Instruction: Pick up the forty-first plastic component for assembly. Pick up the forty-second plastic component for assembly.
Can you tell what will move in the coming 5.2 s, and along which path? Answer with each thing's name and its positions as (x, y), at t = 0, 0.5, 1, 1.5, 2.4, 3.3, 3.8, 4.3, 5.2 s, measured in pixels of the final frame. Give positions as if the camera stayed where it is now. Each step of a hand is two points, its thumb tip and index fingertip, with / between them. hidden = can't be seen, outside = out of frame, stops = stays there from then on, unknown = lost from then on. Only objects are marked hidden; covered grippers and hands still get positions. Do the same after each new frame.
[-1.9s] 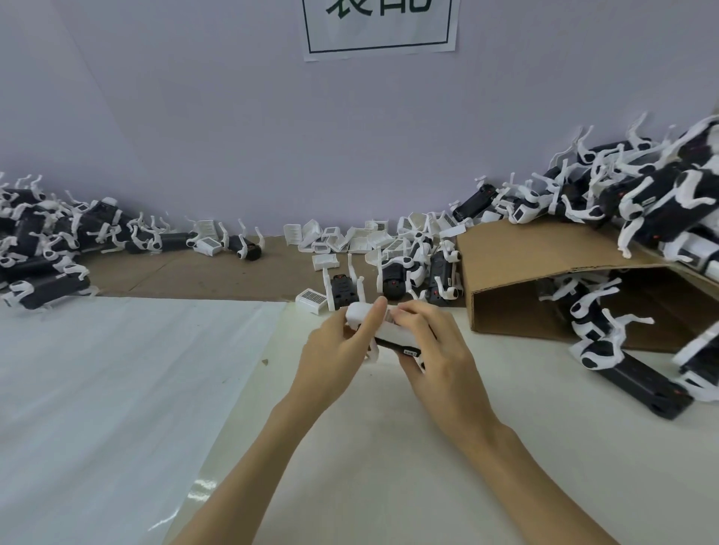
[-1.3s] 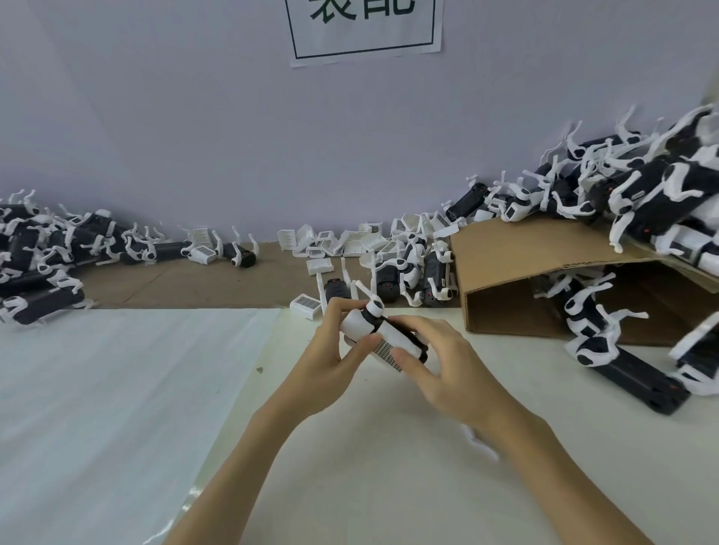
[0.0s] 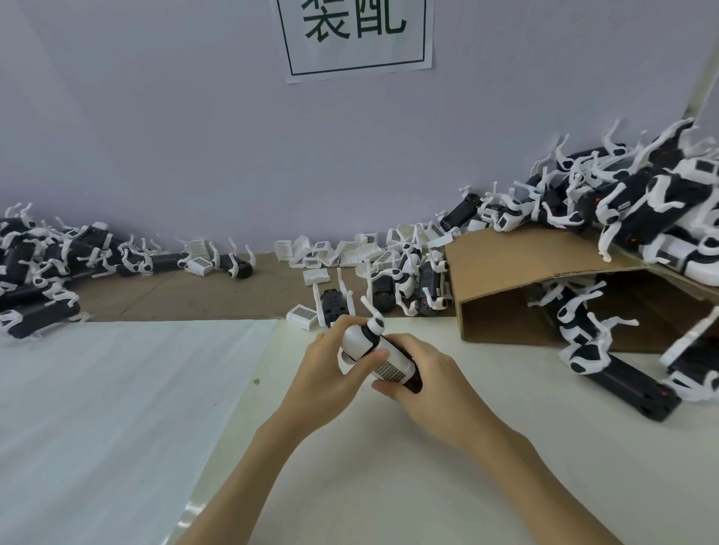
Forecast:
black and white toy robot dog: (381, 355) (384, 352) (367, 344) (390, 356) hidden hidden hidden hidden hidden
black and white toy robot dog: (334, 305) (334, 305) (334, 305) (334, 305) (334, 305) (346, 300) (393, 334) (393, 329) (384, 330)
left hand: (384, 349)/(376, 331) (395, 350)/(373, 316) (364, 321)/(357, 332) (398, 392)/(385, 325) (326, 332)/(330, 334) (359, 312)/(345, 302) (366, 330)/(376, 330) (367, 324)/(365, 302) (360, 310)/(356, 305)
right hand: (373, 381)/(380, 342) (399, 342)/(386, 352) (385, 351)/(381, 347) (398, 386)/(399, 329) (501, 193)/(459, 217) (433, 320)/(409, 324) (429, 311)/(403, 318) (412, 326)/(409, 311) (410, 332)/(395, 328)

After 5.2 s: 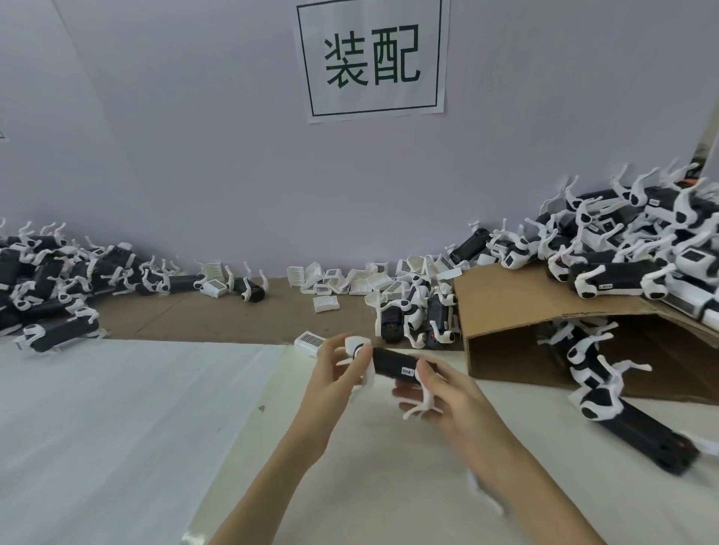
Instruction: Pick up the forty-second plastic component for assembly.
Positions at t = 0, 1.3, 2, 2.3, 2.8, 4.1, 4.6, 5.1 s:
black and white toy robot dog: (390, 364) (397, 376) (374, 358) (377, 373) (363, 381) (326, 384) (367, 394) (369, 397)
white plastic cover with barcode: (310, 343) (310, 343) (310, 343) (310, 343) (310, 343) (415, 359) (454, 374) (441, 381)
left hand: (367, 342)/(363, 336) (403, 402)/(385, 343) (384, 377)/(358, 345) (372, 347)/(372, 377) (348, 336)/(356, 358) (284, 339)/(316, 357) (325, 341)/(352, 366) (329, 343)/(353, 370)
right hand: (416, 367)/(402, 362) (392, 399)/(418, 354) (405, 380)/(412, 334) (417, 355)/(406, 388) (384, 386)/(394, 366) (406, 378)/(408, 344) (464, 355)/(454, 339) (430, 375)/(432, 345)

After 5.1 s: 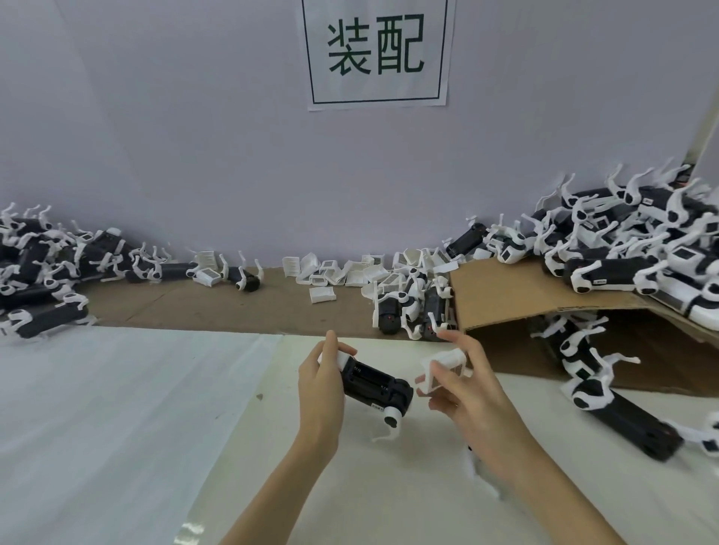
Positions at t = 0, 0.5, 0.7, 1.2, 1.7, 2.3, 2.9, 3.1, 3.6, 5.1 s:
black and white toy robot dog: (372, 385) (372, 385) (385, 386) (398, 387) (405, 386) (410, 384) (403, 381) (421, 378) (429, 368) (424, 327)
white plastic cover with barcode: (443, 370) (440, 367) (428, 354) (411, 396) (409, 391) (415, 390) (415, 388) (435, 382) hidden hidden
left hand: (330, 332)/(354, 359) (328, 331)/(354, 358) (341, 325)/(364, 354) (412, 361)/(380, 358) (402, 394)/(403, 346) (407, 370)/(399, 329) (409, 361)/(394, 342) (429, 389)/(404, 350) (448, 384)/(413, 360) (336, 328)/(365, 342)
right hand: (432, 364)/(433, 335) (430, 368)/(429, 359) (442, 353)/(422, 360) (385, 408)/(401, 385) (403, 405)/(408, 371) (408, 402)/(412, 393) (387, 419)/(403, 361) (413, 397)/(413, 360) (434, 392)/(426, 352) (450, 313)/(428, 350)

